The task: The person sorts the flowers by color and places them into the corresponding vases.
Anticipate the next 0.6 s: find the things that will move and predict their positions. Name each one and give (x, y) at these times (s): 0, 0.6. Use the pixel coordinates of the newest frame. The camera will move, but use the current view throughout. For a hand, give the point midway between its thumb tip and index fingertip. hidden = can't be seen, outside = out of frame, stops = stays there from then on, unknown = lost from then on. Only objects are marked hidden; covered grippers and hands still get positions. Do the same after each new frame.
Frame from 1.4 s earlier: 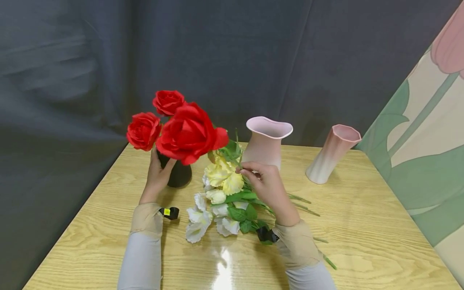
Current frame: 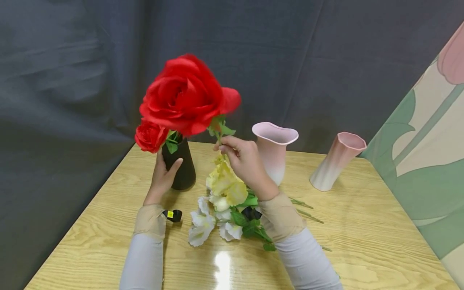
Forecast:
red rose: (187, 97) (217, 98)

